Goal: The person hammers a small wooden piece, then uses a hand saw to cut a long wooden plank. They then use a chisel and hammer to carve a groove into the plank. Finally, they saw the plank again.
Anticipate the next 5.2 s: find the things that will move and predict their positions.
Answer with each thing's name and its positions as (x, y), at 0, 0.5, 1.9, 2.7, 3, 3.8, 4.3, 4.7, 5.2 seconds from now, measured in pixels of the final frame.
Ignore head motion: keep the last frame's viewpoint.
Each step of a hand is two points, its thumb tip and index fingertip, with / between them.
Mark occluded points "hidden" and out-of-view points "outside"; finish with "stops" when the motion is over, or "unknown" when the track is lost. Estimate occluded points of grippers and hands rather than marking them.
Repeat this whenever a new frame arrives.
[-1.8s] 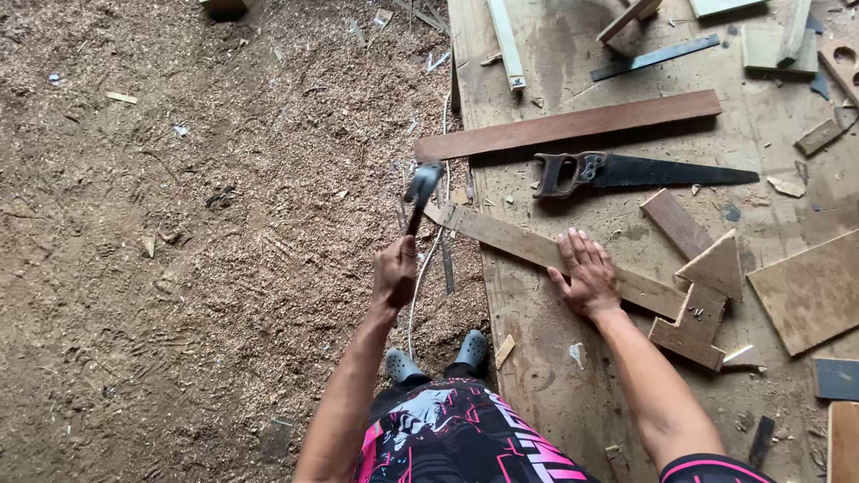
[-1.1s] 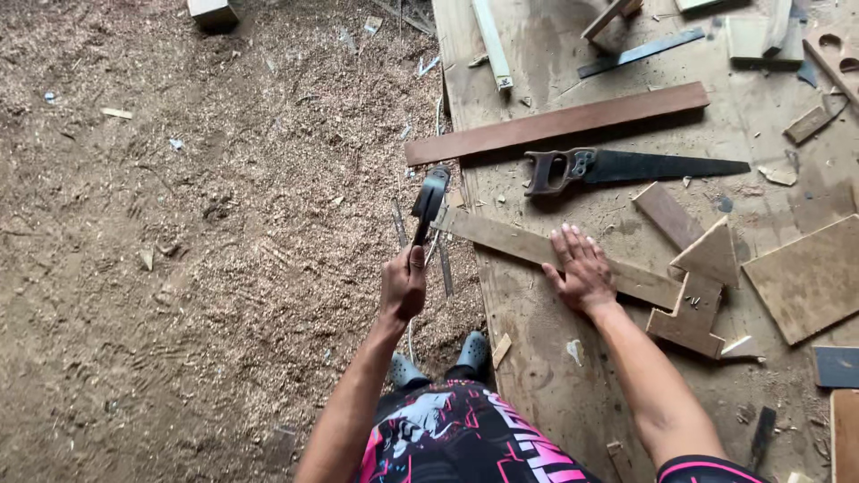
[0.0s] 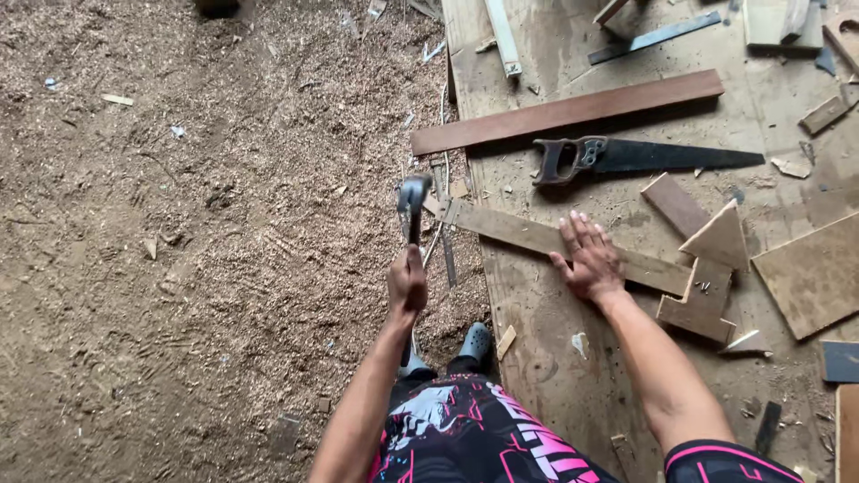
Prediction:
claw hammer with dark wooden handle: (412, 255) (442, 242) (435, 240) (412, 224) (412, 250) (357, 285) (362, 262) (364, 264) (393, 223)
left hand: (414, 251)/(420, 272) (447, 244)/(448, 271) (437, 251)/(439, 274) (416, 237)/(422, 256) (413, 254)/(408, 268) (386, 273)/(366, 287) (385, 242)/(372, 256) (368, 262)/(366, 280) (405, 230)/(401, 245)

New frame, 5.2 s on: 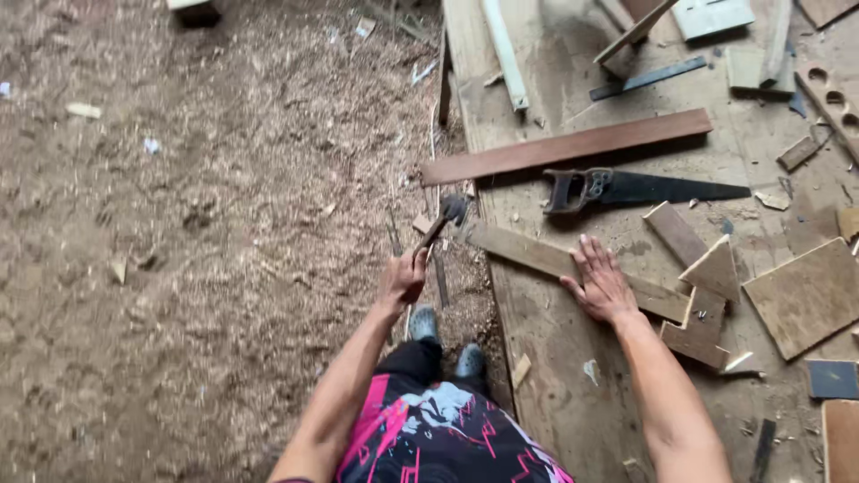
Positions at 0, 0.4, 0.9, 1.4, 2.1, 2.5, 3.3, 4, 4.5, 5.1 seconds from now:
claw hammer with dark wooden handle: (423, 247) (429, 253) (472, 256) (643, 345) (729, 402) (722, 399) stops
hand saw with dark blade: (636, 188) (636, 188) (636, 188) (636, 188) (639, 215) (658, 271) (672, 322) (572, 321) (583, 330) (587, 330)
long pale plank with arrow-shaped end piece: (581, 268) (581, 268) (581, 268) (581, 268) (581, 268) (581, 268) (581, 268) (581, 268) (595, 286) (555, 282)
left hand: (422, 251)/(417, 265) (424, 258)/(421, 284) (471, 247)/(476, 275) (609, 253)/(593, 260) (574, 213)/(555, 210) (585, 301)/(571, 302) (628, 369)/(620, 368) (497, 331)/(498, 345) (501, 248)/(490, 257) (448, 255)/(454, 262)
right hand: (563, 274)/(574, 241) (561, 282)/(572, 249) (551, 266)/(546, 278) (639, 376)/(605, 385) (701, 382)/(705, 390) (582, 331)/(612, 297) (617, 371)/(657, 360) (614, 395)/(600, 410) (613, 410)/(600, 423) (618, 414)/(602, 422)

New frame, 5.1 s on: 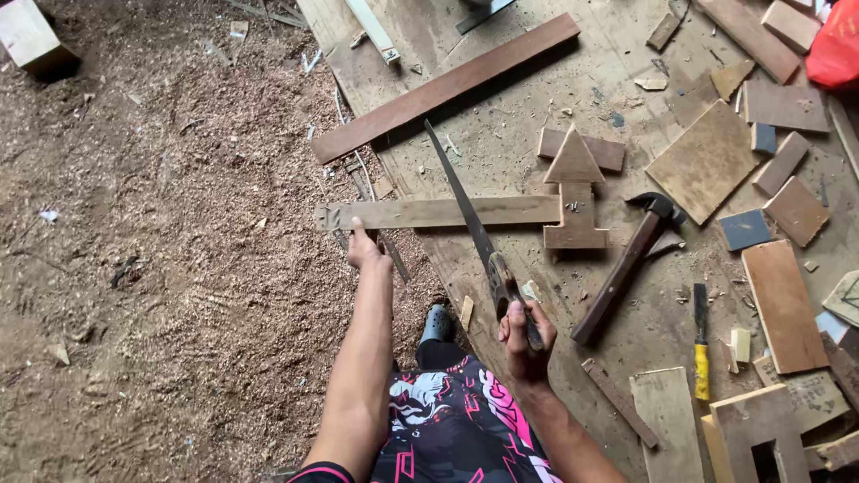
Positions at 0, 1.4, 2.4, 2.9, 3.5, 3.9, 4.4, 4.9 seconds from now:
hand saw with dark blade: (481, 241) (486, 233) (508, 216) (442, 166) (444, 160) (436, 184) (438, 238) (423, 246)
long pale plank with arrow-shaped end piece: (459, 212) (407, 206) (355, 244) (355, 253) (357, 250) (325, 247) (304, 233) (287, 247)
left hand: (357, 219)/(366, 225) (346, 203)/(366, 212) (426, 200)/(416, 218) (416, 222)/(409, 224) (352, 277)/(328, 242) (305, 264)/(299, 260) (288, 259)/(279, 254) (268, 270)/(259, 265)
right hand: (517, 305)/(509, 318) (528, 312)/(526, 325) (500, 289)/(516, 291) (441, 248)/(445, 241) (448, 236)/(448, 234) (467, 234)/(468, 241) (491, 288)/(493, 299) (472, 292)/(473, 300)

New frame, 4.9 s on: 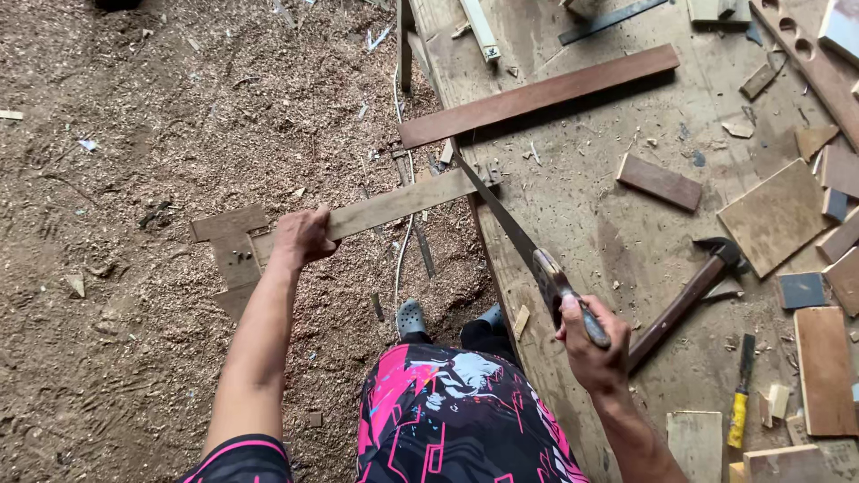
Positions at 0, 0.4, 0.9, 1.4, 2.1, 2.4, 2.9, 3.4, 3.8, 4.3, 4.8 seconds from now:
hand saw with dark blade: (525, 244) (505, 247) (503, 248) (489, 240) (487, 237) (492, 237) (497, 244) (498, 251) (488, 246) (498, 222) (519, 229)
left hand: (327, 235)/(319, 227) (322, 236)/(314, 230) (326, 234)/(317, 226) (345, 199)/(325, 224) (362, 237)/(362, 217) (355, 211)/(354, 212) (362, 191)/(342, 218) (346, 183)/(335, 215) (348, 184)/(337, 214) (352, 186)/(339, 213) (360, 193)/(350, 220)
right hand: (567, 300)/(560, 308) (543, 309)/(542, 313) (539, 302)/(535, 309) (520, 291)/(517, 307) (525, 300)/(520, 309) (531, 297)/(525, 306) (540, 310)/(534, 318) (542, 316)/(539, 322) (526, 305)/(526, 316) (539, 264)/(534, 285) (551, 258)/(550, 273)

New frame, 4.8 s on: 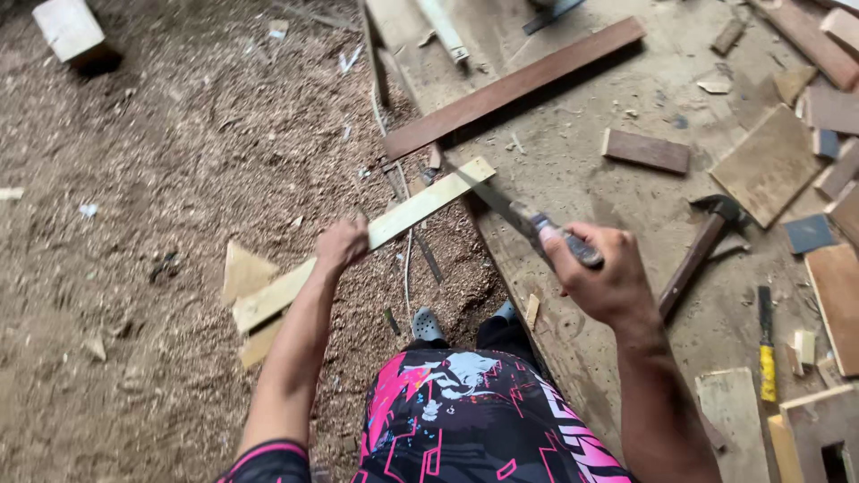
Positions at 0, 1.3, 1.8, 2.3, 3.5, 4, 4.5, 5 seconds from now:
claw hammer with dark wooden handle: (691, 266) (691, 266) (679, 236) (701, 237) outside (811, 365) (787, 398) (768, 395)
hand saw with dark blade: (510, 215) (773, 273) (771, 250) stops
long pale plank with arrow-shaped end piece: (368, 237) (588, 253) (622, 252) (613, 261) stops
yellow-handled chisel: (766, 345) (766, 345) (766, 345) (766, 345) (766, 345) (766, 345) outside (726, 263)
left hand: (360, 216)/(356, 244) (598, 243)/(580, 240) (616, 251)/(620, 242) (611, 270)/(605, 247) (653, 253)/(642, 255) (749, 299)/(774, 290) (840, 262)/outside (734, 273)/(739, 270)
right hand: (550, 236)/(553, 251) (710, 330)/(730, 323) (640, 256)/(658, 261) (677, 246)/(650, 256) (814, 255)/(792, 268) (749, 351)/(732, 359) (739, 377)/(712, 387) (708, 381)/(697, 390)

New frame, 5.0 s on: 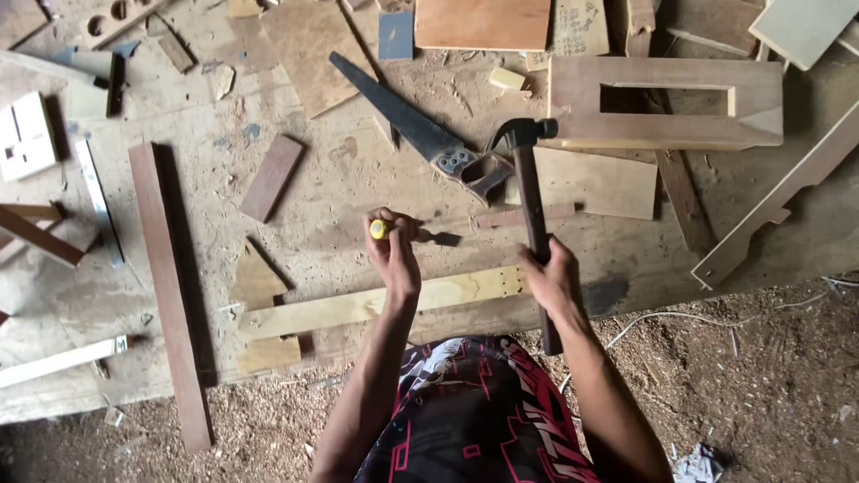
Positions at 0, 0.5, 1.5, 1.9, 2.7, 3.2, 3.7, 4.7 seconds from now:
claw hammer with dark wooden handle: (536, 221) (562, 284) (593, 245) (605, 231) (618, 225) (586, 235) (598, 232) (478, 301)
long pale plank with arrow-shaped end piece: (381, 302) (381, 302) (381, 302) (381, 302) (381, 302) (381, 302) (381, 302) (331, 344)
yellow-handled chisel: (385, 231) (432, 293) (482, 298) (515, 306) (503, 303) (486, 298) (442, 393) outside
long reddish-brown plank: (169, 295) (169, 295) (169, 295) (169, 295) (169, 295) (169, 295) (169, 295) (173, 357)
left hand: (401, 218)/(398, 215) (457, 248)/(460, 253) (455, 239)/(469, 261) (465, 250)/(481, 270) (472, 231)/(485, 245) (470, 226)/(485, 239) (411, 303)/(425, 305) outside/(424, 480)
right hand: (518, 247)/(528, 251) (554, 308)/(559, 307) (592, 259)/(604, 258) (600, 243)/(606, 232) (616, 213)/(617, 194) (604, 205)/(604, 187) (583, 238)/(601, 238) (477, 299)/(489, 299)

